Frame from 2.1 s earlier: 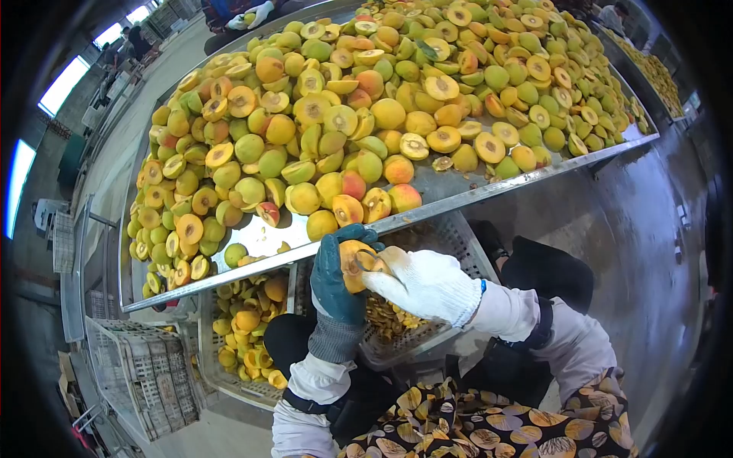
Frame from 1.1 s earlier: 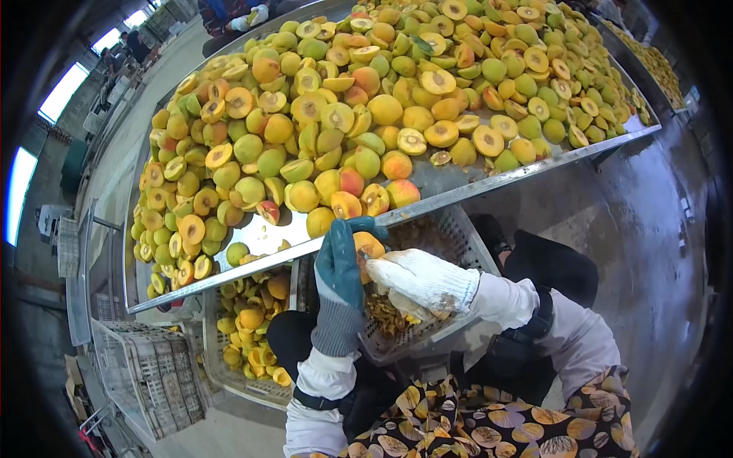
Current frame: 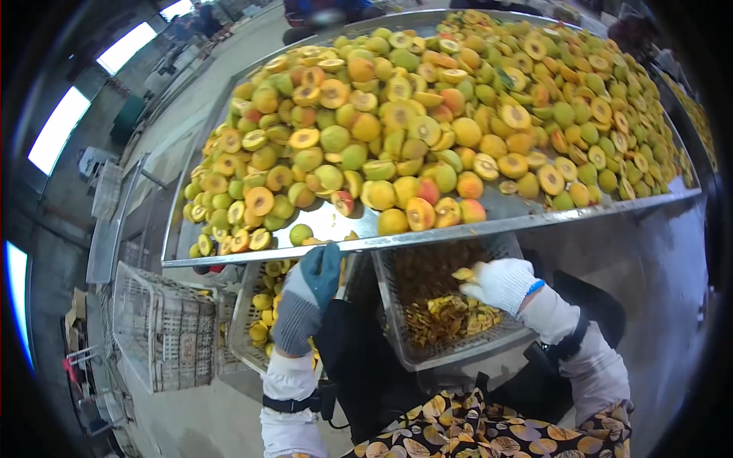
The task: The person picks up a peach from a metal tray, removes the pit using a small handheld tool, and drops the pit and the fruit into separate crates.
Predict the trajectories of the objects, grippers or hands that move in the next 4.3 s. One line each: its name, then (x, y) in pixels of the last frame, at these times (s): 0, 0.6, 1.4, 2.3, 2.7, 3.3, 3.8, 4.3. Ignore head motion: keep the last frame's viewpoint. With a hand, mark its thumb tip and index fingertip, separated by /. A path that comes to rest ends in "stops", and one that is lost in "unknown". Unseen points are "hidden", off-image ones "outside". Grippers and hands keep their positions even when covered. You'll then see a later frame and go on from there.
small metal pitting tool: (467, 276) (428, 267) (494, 222) (470, 236) (462, 235) (480, 236) (430, 245) (448, 239)
yellow-orange peach half: (260, 202) (275, 200) (476, 239) (449, 228) (469, 226) (479, 228) (418, 240) (443, 237)
left hand: (334, 249)/(335, 252) (274, 192)/(264, 188) (454, 217)/(477, 213) (422, 207)/(445, 202) (436, 208)/(454, 204) (468, 213)/(474, 208) (395, 227)/(413, 218) (440, 224)/(434, 210)
right hand: (464, 289)/(483, 281) (426, 286)/(437, 293) (480, 233)/(490, 222) (469, 254)/(473, 260) (454, 255)/(459, 248) (477, 244)/(481, 251) (433, 268)/(431, 262) (445, 260)/(456, 251)

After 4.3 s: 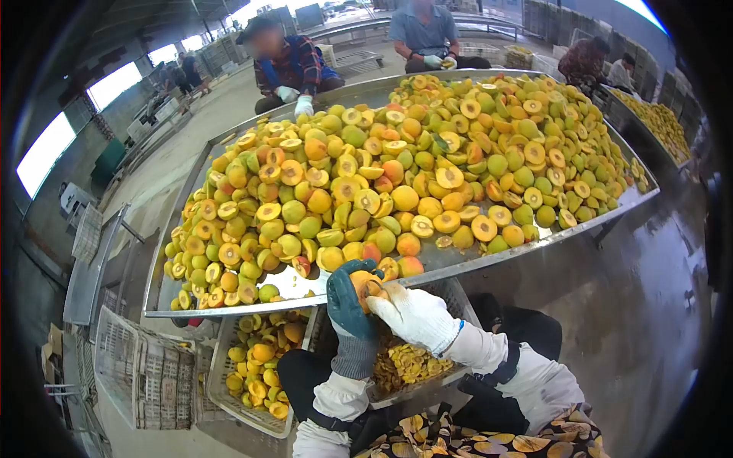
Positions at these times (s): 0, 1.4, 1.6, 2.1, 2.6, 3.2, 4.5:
small metal pitting tool: (377, 290) (405, 299) (410, 310) (421, 326) (408, 326) (374, 284) (383, 289)
yellow-orange peach half: (365, 287) (401, 281) (405, 286) hidden hidden hidden hidden
yellow peach half: hidden hidden hidden hidden hidden (359, 278) (377, 277)
left hand: (363, 278)/(363, 268) (383, 266)/(404, 266) (387, 273)/(413, 276) (273, 297)/(264, 297) (280, 273)/(266, 262) (338, 264)/(345, 254) (353, 268)/(374, 258)
right hand: (372, 305)/(387, 299) (400, 290)/(402, 322) (412, 291)/(410, 329) (416, 335)/(433, 330) (401, 340)/(417, 330) (371, 292)/(380, 314) (385, 309)/(379, 293)

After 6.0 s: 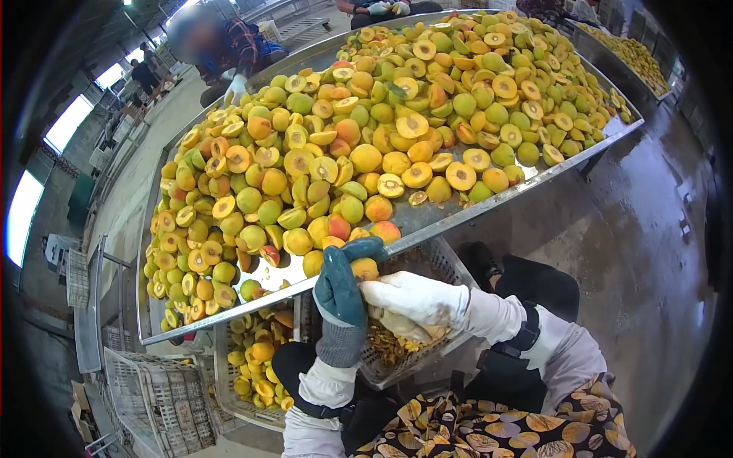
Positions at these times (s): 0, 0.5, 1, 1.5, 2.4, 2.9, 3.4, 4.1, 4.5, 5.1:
small metal pitting tool: (369, 286) (381, 289) (402, 291) (338, 281) (366, 268) (382, 261) (411, 242) (391, 243) (385, 253) (378, 264)
yellow peach half: (364, 270) (365, 285) hidden hidden hidden hidden hidden hidden hidden hidden
green peach half: (252, 291) (252, 291) (270, 283) (299, 269) (353, 263) (369, 257) (384, 245) (365, 253) (370, 250) (362, 261)
left hand: (329, 252)/(377, 251) (346, 252)/(371, 268) (252, 276)/(241, 282) (297, 266)/(295, 245) (315, 248)/(354, 243) (359, 248)/(375, 244) (356, 237)/(374, 217) (364, 247)/(351, 231) (344, 243)/(364, 234) (324, 249)/(360, 237)
right hand: (367, 289)/(374, 316) (375, 311)/(392, 293) (395, 308)/(414, 296) (336, 300)/(348, 295) (357, 280)/(369, 287) (376, 279)/(385, 284) (389, 258)/(405, 244) (374, 261)/(390, 232) (375, 274)/(388, 259) (371, 280)/(390, 269)

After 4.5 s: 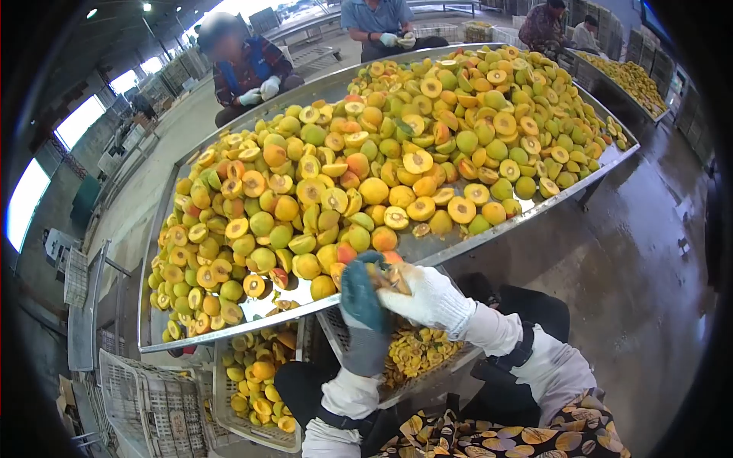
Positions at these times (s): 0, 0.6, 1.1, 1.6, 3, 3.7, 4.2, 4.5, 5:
small metal pitting tool: (392, 278) (385, 288) (386, 293) (390, 294) (376, 306) (354, 295) (365, 296) (363, 298) (364, 310)
orange peach half: (254, 285) (254, 285) (254, 285) (254, 285) (254, 285) (325, 303) (343, 300) (341, 311) (354, 305)
left hand: (354, 268)/(372, 261) (336, 272)/(369, 263) (356, 273)/(384, 269) (362, 267)/(388, 269) (276, 297)/(283, 316) (327, 287)/(336, 279) (354, 289)/(358, 284) (327, 298)/(347, 290) (324, 295)/(353, 284)
right hand: (382, 296)/(394, 284) (378, 302)/(395, 293) (383, 301)/(397, 325) (386, 295)/(397, 323) (375, 325)/(388, 307) (357, 302)/(355, 332) (373, 289)/(360, 329) (368, 307)/(370, 339) (359, 325)/(376, 318)

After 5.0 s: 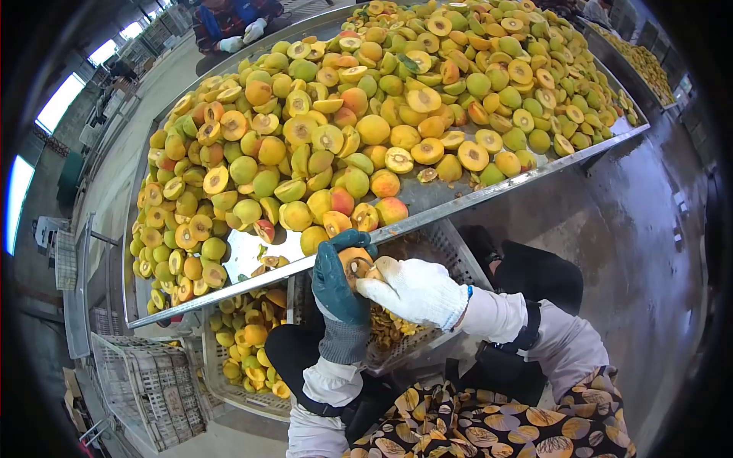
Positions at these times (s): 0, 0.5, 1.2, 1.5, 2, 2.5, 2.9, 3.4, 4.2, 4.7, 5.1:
small metal pitting tool: (366, 270) (368, 270) (379, 267) (396, 285) (379, 285) (395, 279) (354, 248) (385, 225) (374, 254) (378, 258) (381, 265)
orange peach half: (355, 266) (359, 266) (377, 260) (383, 262) (361, 290) hidden hidden hidden hidden hidden hidden
yellow-green peach half: (214, 276) (214, 276) (214, 276) (214, 276) (214, 276) (255, 266) (310, 253) (352, 245) (359, 248) (370, 247) (375, 250)
left hand: (318, 254)/(353, 238) (317, 259)/(357, 240) (346, 235)/(385, 243) (339, 232)/(401, 240) (356, 243)/(374, 273) (228, 264)/(211, 268) (305, 244)/(300, 226) (358, 236)/(339, 220) (325, 240)/(354, 223) (339, 242)/(364, 225) (343, 241)/(370, 225)
right hand: (362, 289)/(380, 279) (365, 288)/(380, 280) (371, 275)/(384, 298) (388, 262)/(397, 305) (376, 303)/(402, 282) (386, 299)/(405, 280) (344, 271)/(349, 286) (370, 243)/(379, 236) (371, 275)/(385, 257) (374, 265)/(387, 299) (381, 264)/(393, 305)

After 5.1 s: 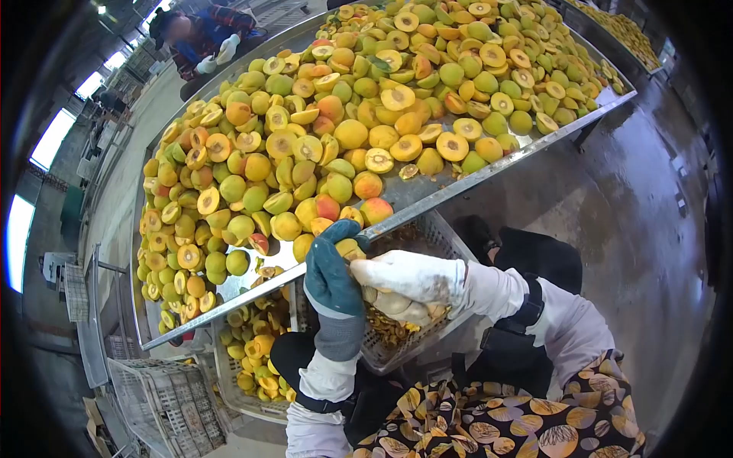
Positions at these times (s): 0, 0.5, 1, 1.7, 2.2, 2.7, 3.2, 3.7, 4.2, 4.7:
small metal pitting tool: (357, 264) (363, 276) (376, 283) (394, 279) (338, 284) (343, 261) (361, 258) (371, 278) (357, 264) (397, 284)
yellow-orange peach half: hidden hidden hidden hidden (238, 269) (332, 264) (343, 248) (349, 249) (350, 243) hidden
left hand: (317, 245)/(346, 227) (326, 245)/(368, 240) (324, 262)/(350, 235) (217, 286)/(210, 285) (231, 263)/(233, 249) (347, 258)/(321, 241) (323, 246)/(340, 232) (319, 242)/(352, 231) (312, 227)/(348, 218) (219, 283)/(209, 285)
right hand: (356, 264)/(374, 302) (360, 278)/(385, 306) (364, 259)/(380, 299) (392, 298)/(411, 279) (336, 295)/(354, 312) (350, 265)/(362, 304) (353, 284)/(361, 279) (353, 261)/(372, 297) (358, 274)/(384, 297) (391, 302)/(415, 289)

